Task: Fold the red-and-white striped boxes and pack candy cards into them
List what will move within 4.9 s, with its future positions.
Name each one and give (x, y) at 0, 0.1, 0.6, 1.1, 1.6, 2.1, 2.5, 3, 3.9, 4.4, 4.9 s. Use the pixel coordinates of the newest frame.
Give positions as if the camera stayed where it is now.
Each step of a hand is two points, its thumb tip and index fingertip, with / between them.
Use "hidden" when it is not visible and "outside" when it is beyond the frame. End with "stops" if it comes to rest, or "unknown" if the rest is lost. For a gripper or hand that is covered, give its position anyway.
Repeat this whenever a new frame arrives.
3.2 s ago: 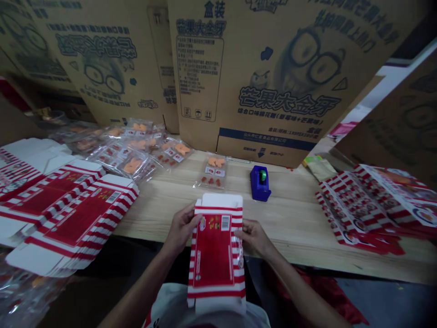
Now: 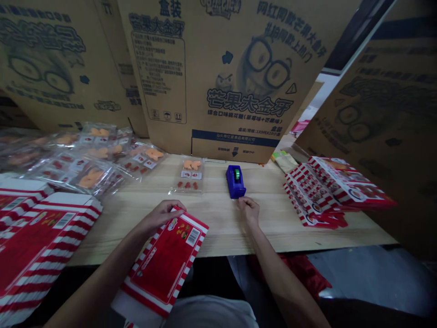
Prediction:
red-and-white striped box: (166, 261) (166, 263) (169, 273) (162, 255) (163, 240) (163, 229) (173, 230) (174, 233) (196, 272) (196, 279) (194, 284)
candy card in clear wrapper: (190, 175) (190, 175) (190, 175) (190, 175) (191, 173) (230, 227) (228, 230) (222, 229) hidden hidden hidden
left hand: (185, 211)/(185, 212) (189, 214)/(188, 215) (193, 222)/(192, 223) (157, 213)/(159, 213) (156, 269)/(169, 216) (170, 249)/(176, 209) (184, 249)/(188, 210) (184, 260)/(191, 216) (184, 244)/(181, 222) (186, 236)/(181, 238) (185, 240)/(187, 246)

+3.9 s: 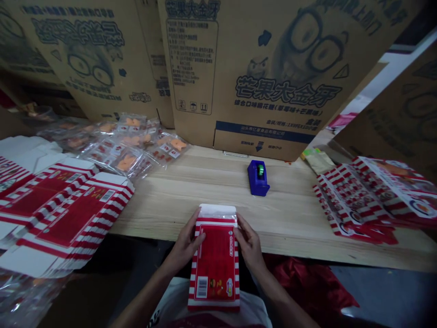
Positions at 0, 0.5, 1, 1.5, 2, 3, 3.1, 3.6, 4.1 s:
red-and-white striped box: (215, 260) (215, 267) (214, 271) (215, 267) (215, 269) (214, 263) (215, 264) (221, 270) (221, 275)
left hand: (204, 232)/(202, 211) (207, 225)/(202, 226) (207, 228)/(208, 235) (208, 224)/(207, 224) (210, 229)/(212, 228) (209, 226)/(206, 222) (211, 226)/(208, 223) (221, 230)/(217, 229) (221, 235)/(220, 235)
right hand: (235, 227)/(235, 215) (232, 223)/(234, 220) (230, 228)/(228, 233) (227, 223)/(231, 227) (231, 231)/(229, 233) (266, 190)/(263, 192) (265, 193)/(263, 195) (237, 224)/(240, 225) (227, 242)/(232, 232)

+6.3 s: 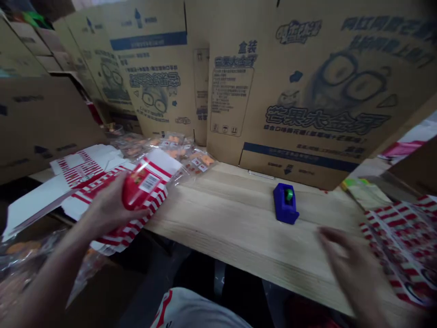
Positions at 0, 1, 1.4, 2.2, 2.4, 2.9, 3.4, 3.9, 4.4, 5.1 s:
red-and-white striped box: (135, 194) (240, 238) (233, 263) (235, 266) (237, 267) (237, 270) (241, 272) (234, 254) (222, 261) (229, 259)
left hand: (149, 202)/(132, 171) (225, 237)/(228, 232) (224, 229)/(226, 215) (228, 226)/(229, 228) (229, 227)/(230, 227) (230, 235)/(230, 234) (230, 233)/(229, 231) (228, 215)/(226, 212) (244, 228)/(239, 228) (237, 235)/(238, 235)
right hand: (308, 231)/(309, 227) (257, 230)/(254, 227) (256, 241)/(259, 227) (257, 234)/(251, 232) (252, 234)/(251, 231) (254, 243)/(254, 246) (297, 206)/(295, 211) (294, 218)/(290, 220) (260, 234)/(262, 241) (250, 247)/(237, 243)

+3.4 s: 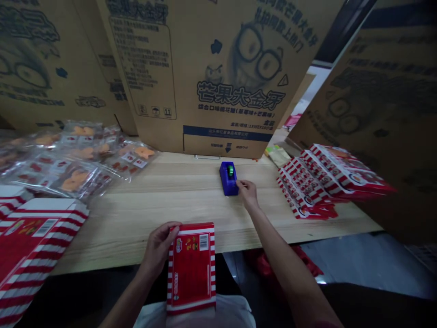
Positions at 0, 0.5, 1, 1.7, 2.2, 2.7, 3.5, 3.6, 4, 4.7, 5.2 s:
red-and-white striped box: (192, 268) (181, 255) (167, 270) (172, 270) (135, 248) (137, 251) (149, 238) (149, 238) (151, 240) (159, 231) (186, 269)
candy card in clear wrapper: (132, 159) (132, 159) (132, 159) (132, 159) (132, 159) (156, 181) (211, 231) (210, 232) (204, 233) (192, 213) hidden
left hand: (179, 229)/(180, 227) (174, 213)/(173, 209) (192, 219)/(189, 220) (180, 234)/(183, 232) (96, 251)/(88, 243) (139, 271)/(161, 225) (163, 258)/(170, 213) (163, 259)/(169, 213) (165, 265)/(174, 218) (182, 237)/(162, 205) (178, 244)/(175, 222)
right hand: (237, 180)/(237, 184) (236, 190)/(234, 193) (209, 218)/(213, 222) (198, 238)/(187, 239) (142, 165)/(143, 169) unknown

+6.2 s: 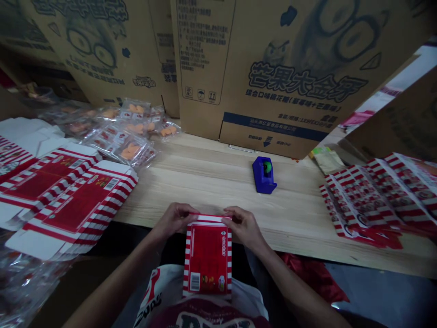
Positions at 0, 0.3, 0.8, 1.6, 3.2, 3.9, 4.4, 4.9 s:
red-and-white striped box: (208, 257) (208, 254) (211, 255) (210, 253) (240, 258) (316, 213) stops
red-and-white striped box: (79, 205) (79, 205) (79, 205) (79, 205) (79, 205) (129, 205) (180, 205) (218, 228)
left hand: (199, 217)/(201, 217) (197, 216)/(196, 217) (206, 221)/(206, 217) (212, 217)/(209, 217) (218, 232)/(218, 206) unknown
right hand: (222, 218)/(222, 215) (221, 213)/(224, 219) (227, 224)/(225, 226) (274, 188)/(270, 190) (259, 254)/(266, 250) unknown

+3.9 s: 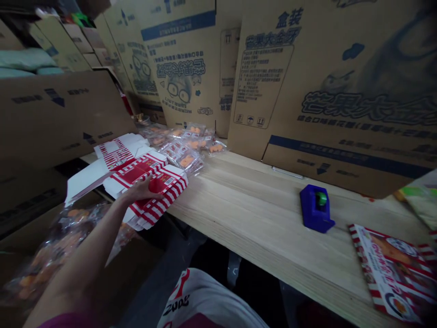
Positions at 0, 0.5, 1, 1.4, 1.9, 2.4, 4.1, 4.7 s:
red-and-white striped box: (192, 201) (226, 210) (260, 243) (247, 263) (249, 265) (249, 265) (262, 265) (226, 253)

